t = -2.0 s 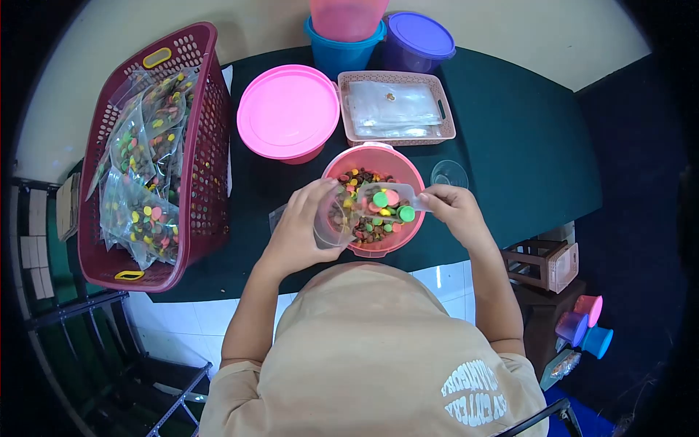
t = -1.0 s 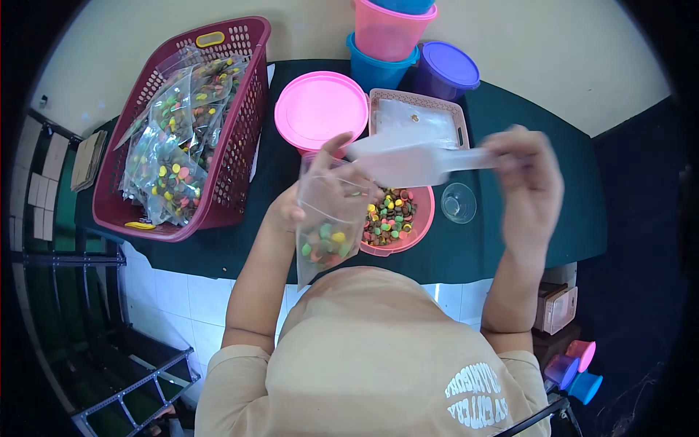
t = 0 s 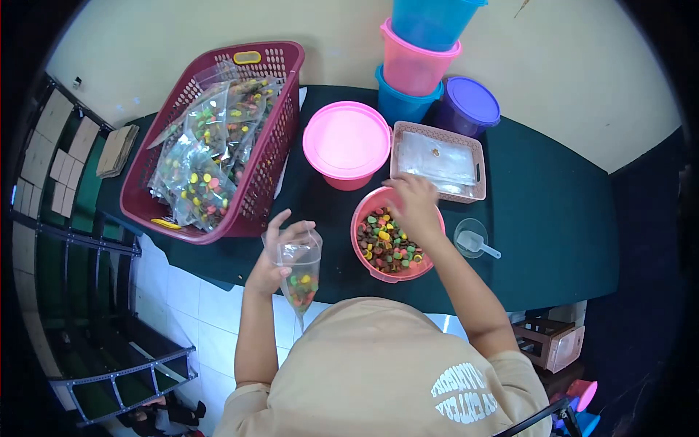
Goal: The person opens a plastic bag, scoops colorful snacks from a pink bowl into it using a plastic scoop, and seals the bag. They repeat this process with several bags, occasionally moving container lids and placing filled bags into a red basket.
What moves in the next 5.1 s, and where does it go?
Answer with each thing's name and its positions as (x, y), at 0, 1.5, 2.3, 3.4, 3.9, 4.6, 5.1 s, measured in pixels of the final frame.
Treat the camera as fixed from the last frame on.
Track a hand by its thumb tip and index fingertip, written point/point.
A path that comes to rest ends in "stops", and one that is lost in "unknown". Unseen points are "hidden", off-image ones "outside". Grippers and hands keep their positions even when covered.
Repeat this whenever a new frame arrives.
round pink lid: (346, 139) (402, 229) stops
clear zip bag: (299, 273) (354, 255) (432, 268) (461, 284) (466, 288) (470, 286) (477, 275)
left hand: (290, 274)/(287, 208) (349, 275)/(343, 193) (404, 260)/(395, 250) (440, 276)/(437, 275) (450, 284)/(443, 283) (449, 289)/(447, 285) (448, 298)/(422, 266)
right hand: (389, 202)/(390, 184) (382, 281)/(385, 272) (447, 257)/(445, 250) (471, 273)/(469, 267) (457, 285)/(455, 275) (468, 273)/(471, 267) (488, 273)/(493, 270)

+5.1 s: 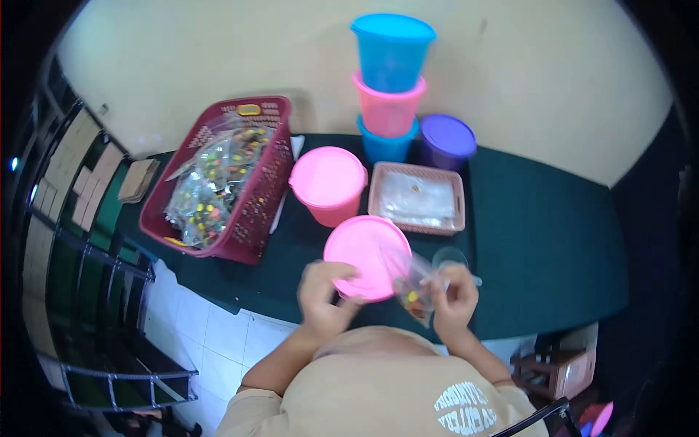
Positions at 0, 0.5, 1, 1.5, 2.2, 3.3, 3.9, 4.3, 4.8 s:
clear zip bag: (411, 284) (398, 272) (341, 276) (376, 179) (188, 185) (190, 197) stops
left hand: (373, 300)/(352, 272) (374, 290)/(375, 283) (282, 280)/(284, 275) (162, 235)/(169, 216) (174, 207)/(164, 192) (172, 205)/(167, 192) (229, 270)/(234, 267) (333, 284)/(337, 272) (353, 284)/(356, 271)
right hand: (429, 284)/(432, 281) (387, 282)/(394, 270) (342, 282)/(345, 271) (333, 201)/(335, 192) (184, 210)/(182, 182) (393, 263)/(416, 254) (396, 232)/(406, 221) (421, 217)/(418, 216) (420, 220)/(417, 200)

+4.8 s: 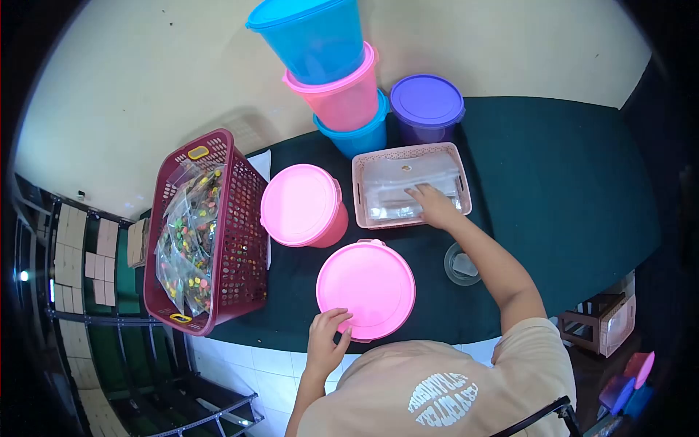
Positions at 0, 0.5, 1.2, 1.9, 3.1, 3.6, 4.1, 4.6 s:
round pink lid: (366, 291) (366, 291) (366, 291) (366, 291) (366, 291) (363, 292) (290, 231) (292, 212)
clear zip bag: (408, 188) (409, 190) (410, 190) (378, 324) (347, 360) (267, 353) (248, 336) (285, 322)
left hand: (351, 330)/(351, 315) (397, 246)/(397, 231) (396, 231)/(382, 202) (347, 317)/(352, 312) (373, 380)/(334, 373) (299, 362)/(231, 345) (274, 348)/(217, 326) (297, 338)/(277, 293)
right hand: (419, 215)/(409, 192) (425, 209)/(415, 190) (430, 174)/(430, 173) (435, 279)/(420, 256) (370, 352)/(391, 352) (390, 336)/(385, 331) (317, 274)/(316, 271) (399, 244)/(406, 224)

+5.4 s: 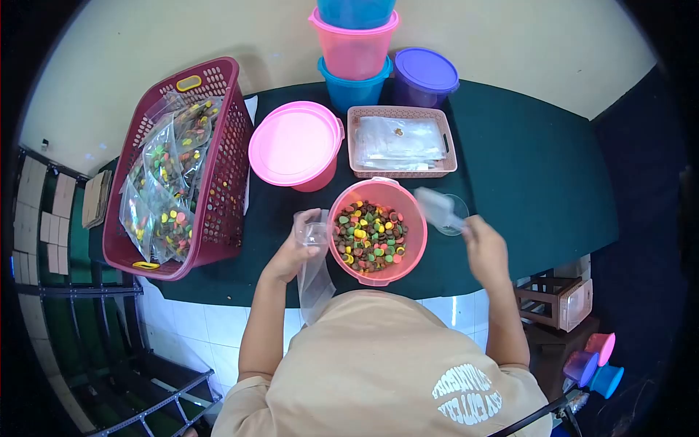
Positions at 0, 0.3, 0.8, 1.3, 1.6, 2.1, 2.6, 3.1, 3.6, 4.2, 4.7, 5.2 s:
translucent plastic scoop: (441, 212) (392, 229) (380, 240) (373, 251) (372, 243) (384, 234) (379, 242) (372, 246) (392, 216) (373, 237) stops
pink snack bowl: (377, 232) (383, 238) (387, 239) (388, 242) (368, 245) (356, 243) (356, 243) (356, 243) (356, 243) (365, 240) (383, 239) (361, 238)
clear zip bag: (313, 262) (325, 264) (331, 256) (334, 254) (312, 250) (310, 258) (325, 256) (358, 262) (309, 267) (306, 264) (328, 261) (303, 264)
left hand: (316, 249)/(315, 211) (339, 267)/(340, 211) (345, 256)/(339, 204) (350, 259)/(343, 205) (330, 259)/(314, 206) (335, 267)/(307, 216) (355, 276)/(344, 220) (379, 291)/(366, 218) (308, 283)/(325, 210) (315, 241)/(306, 222) (341, 240)/(330, 213) (326, 245)/(308, 218)
right hand: (465, 228)/(469, 229) (407, 238)/(406, 235) (388, 251)/(393, 248) (371, 252)/(371, 262) (388, 247)/(386, 254) (411, 235)/(413, 240) (411, 225)/(413, 237) (382, 229)/(397, 222) (440, 186)/(450, 176) (387, 241)/(389, 236) (374, 255)/(369, 241) (389, 235)/(387, 232)

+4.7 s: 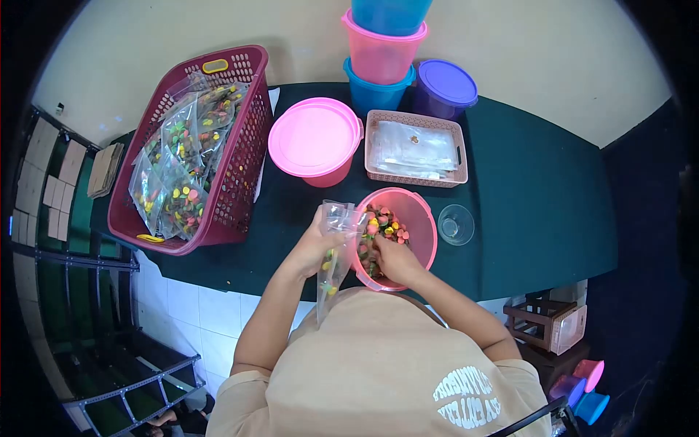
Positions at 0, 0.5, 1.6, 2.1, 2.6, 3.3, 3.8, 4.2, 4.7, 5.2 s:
translucent plastic scoop: (380, 234) (379, 233) (359, 183) (511, 198) (467, 228) stops
round pink lid: (313, 137) (313, 137) (313, 137) (313, 137) (313, 137) (314, 137) (357, 216) (365, 235) stops
pink snack bowl: (391, 238) (370, 235) (364, 238) stops
clear zip bag: (335, 253) (310, 254) (339, 230) (318, 251) (304, 271) (249, 275) (259, 242) (287, 232) (285, 250) (298, 244)
left hand: (351, 233)/(343, 208) (335, 237)/(320, 210) (313, 244)/(379, 172) (307, 270)/(335, 215) (311, 273)/(308, 218) (258, 277)/(248, 236) (269, 248)/(270, 207) (302, 249)/(302, 201) (283, 287)/(297, 225) (285, 257)/(282, 224)
right hand: (379, 254)/(375, 240) (396, 235)/(395, 232) (383, 163)/(381, 139) (537, 189)/(539, 189) (487, 229)/(490, 230) (321, 179)/(314, 171) (363, 270)/(355, 262) (355, 290)/(357, 284) (324, 277)/(336, 257) (301, 277)/(326, 254)

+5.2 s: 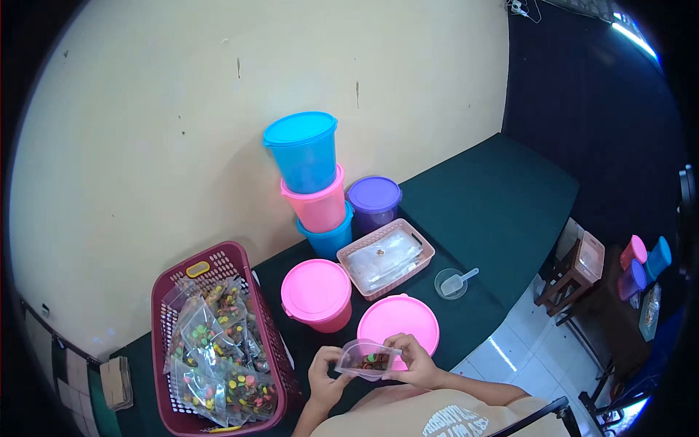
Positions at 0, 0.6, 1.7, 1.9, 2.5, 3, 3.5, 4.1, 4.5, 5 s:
clear zip bag: (367, 359) (368, 370) (375, 378) (376, 378) (377, 379) (388, 380) (359, 394) (453, 231) (367, 344) (174, 371)
left hand: (363, 373)/(345, 356) (346, 370)/(343, 370) (374, 377)/(367, 375) (374, 376)/(368, 374) (375, 378)/(373, 375) (366, 383)/(364, 383) (343, 419)/(341, 418) (364, 394)/(345, 387) (364, 399)/(355, 383) (194, 393)/(173, 390)
right hand: (383, 377)/(390, 351) (389, 363)/(388, 354) (383, 376)/(381, 369) (382, 376)/(380, 369) (385, 376)/(382, 371) (403, 359)/(402, 355) (432, 329)/(429, 324) (445, 255)/(441, 260) (401, 377)/(397, 373) (214, 383)/(212, 360)

